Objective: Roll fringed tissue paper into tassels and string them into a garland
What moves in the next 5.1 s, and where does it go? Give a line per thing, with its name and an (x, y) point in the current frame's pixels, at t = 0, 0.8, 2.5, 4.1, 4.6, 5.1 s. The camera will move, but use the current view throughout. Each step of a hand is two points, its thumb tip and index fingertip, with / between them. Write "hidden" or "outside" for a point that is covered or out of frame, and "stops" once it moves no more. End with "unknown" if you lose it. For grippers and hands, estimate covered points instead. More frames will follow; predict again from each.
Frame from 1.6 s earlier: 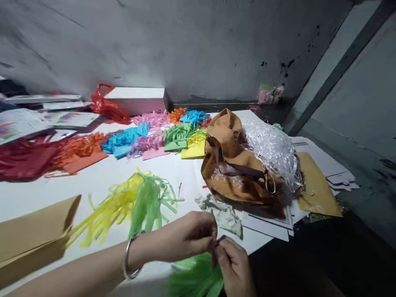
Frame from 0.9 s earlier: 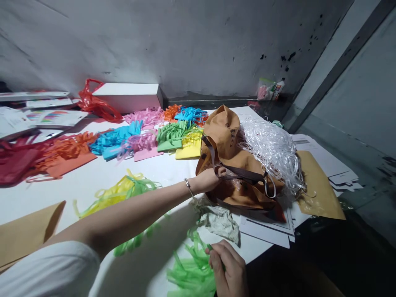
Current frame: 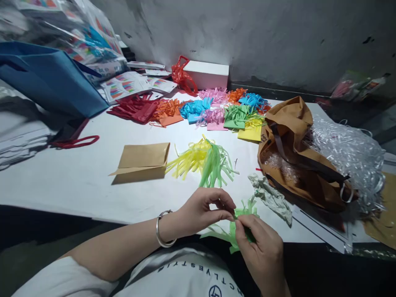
green tissue tassel: (238, 229) (197, 233) (202, 165) stops
folded stack of pink fringed tissue: (214, 120) (214, 120) (213, 119) hidden (191, 219) (208, 228)
left hand: (235, 217)/(232, 214) (192, 208)/(203, 214) (216, 125)/(218, 120) unknown
right hand: (239, 222)/(233, 226) (207, 216)/(201, 211) (219, 175)/(217, 171) (218, 173)/(213, 173) (210, 222)/(205, 213) (214, 220)/(225, 215)

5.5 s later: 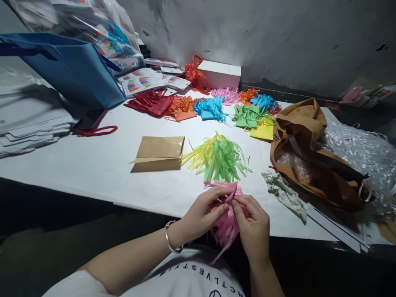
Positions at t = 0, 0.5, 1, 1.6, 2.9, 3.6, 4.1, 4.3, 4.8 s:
left hand: (230, 206)/(235, 193) (230, 193)/(232, 194) (229, 191)/(230, 196) (230, 205)/(236, 200) (234, 203)/(236, 207) (237, 211)/(238, 209) (235, 203)/(235, 206) (235, 204)/(235, 206) (237, 210)/(237, 207)
right hand: (233, 202)/(229, 200) (282, 186)/(276, 180) (286, 185)/(282, 185) (242, 204)/(238, 203) (242, 217)/(239, 211) (239, 214)/(238, 219) (236, 219)/(234, 216) (238, 218)/(235, 219) (239, 217)/(237, 219)

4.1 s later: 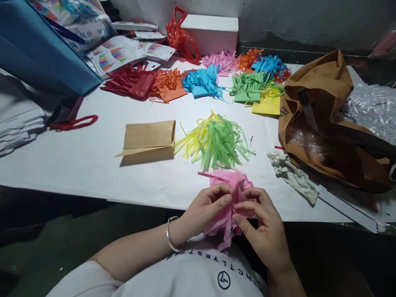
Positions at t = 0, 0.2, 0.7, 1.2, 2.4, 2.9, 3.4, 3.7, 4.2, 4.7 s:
folded stack of pink fringed tissue: (230, 202) (230, 202) (230, 202) (234, 200) (187, 137) (227, 68) (227, 87) stops
pink fringed tissue sheets: hidden hidden hidden hidden (269, 197) (274, 200) (286, 207) (303, 217) hidden (318, 215)
left hand: (234, 197)/(234, 197) (234, 197)/(235, 198) (237, 205)/(237, 199) (227, 200)/(233, 200) (174, 77)/(172, 82) (231, 25)/(229, 27) (249, 110)/(252, 104) (278, 182)/(254, 177) (247, 176)/(255, 200) (263, 243)/(263, 248)
right hand: (236, 213)/(234, 209) (238, 211)/(235, 212) (240, 209)/(237, 212) (247, 209)/(259, 197) (293, 191)/(287, 191) unknown

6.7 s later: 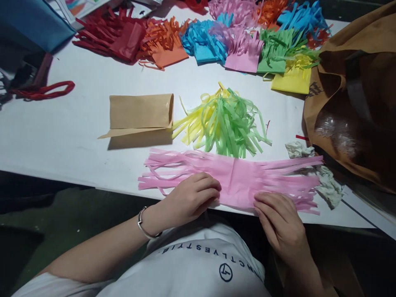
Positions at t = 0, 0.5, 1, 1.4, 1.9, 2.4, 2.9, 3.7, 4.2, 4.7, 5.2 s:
pink fringed tissue tassel: (234, 180) (234, 179) (234, 174) (232, 172) (228, 173) (230, 176) (232, 173) (227, 181) (229, 180) (224, 179) (229, 182)
pink fringed tissue sheets: (234, 188) (234, 189) (225, 199) stops
left hand: (219, 199)/(222, 198) (221, 194)/(226, 194) (215, 168)/(212, 175) (218, 164)/(215, 170) (170, 159)/(179, 149) (216, 182)/(222, 183) (216, 164)/(209, 172) (214, 180)/(218, 183) (216, 170)/(211, 173) (218, 178)/(219, 180) (216, 176)/(217, 180)
right hand: (261, 210)/(253, 206) (245, 203)/(242, 191) (248, 175)/(249, 184) (239, 186)/(229, 178) (241, 185)/(232, 179) (243, 188)/(238, 184) (248, 170)/(251, 171) (240, 187)/(233, 185) (244, 180)/(244, 180) (227, 184)/(223, 182) (244, 183)/(242, 184)

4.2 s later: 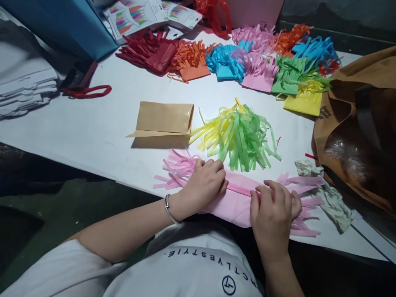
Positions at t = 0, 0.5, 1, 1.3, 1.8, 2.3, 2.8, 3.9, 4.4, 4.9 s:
pink fringed tissue tassel: (239, 189) (234, 188) (238, 191) (242, 190) (244, 190) outside (348, 278) (352, 266) (345, 249) (341, 249)
left hand: (226, 178)/(221, 180) (229, 186)/(229, 188) (227, 184)/(226, 187) (230, 185)/(228, 190) (240, 202)/(241, 202) (234, 186)/(245, 169) outside/(357, 277) outside/(395, 253) (366, 164)/(368, 167) outside/(393, 174)
right hand: (253, 191)/(253, 191) (237, 193)/(233, 190) (253, 193)/(250, 194) (253, 190)/(252, 193) (249, 190)/(243, 188) outside (395, 284)/(387, 272) (373, 252)/(351, 254) (377, 249)/(353, 243) (374, 247)/(352, 241)

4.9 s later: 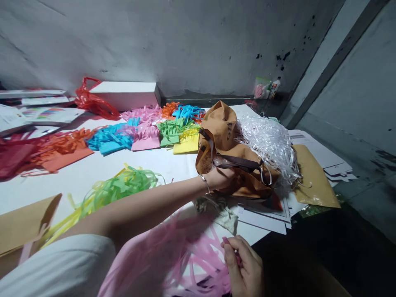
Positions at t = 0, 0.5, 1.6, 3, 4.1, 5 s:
pink fringed tissue tassel: (209, 274) (193, 284) outside outside outside (97, 179)
pink fringed tissue sheets: (158, 256) (158, 256) (158, 256) (158, 256) (158, 256) (122, 271)
left hand: (244, 174)/(243, 171) (185, 255)/(189, 250) outside outside outside outside
right hand: (231, 247)/(223, 253) (208, 267)/(200, 269) outside outside outside (123, 290)/(116, 270)

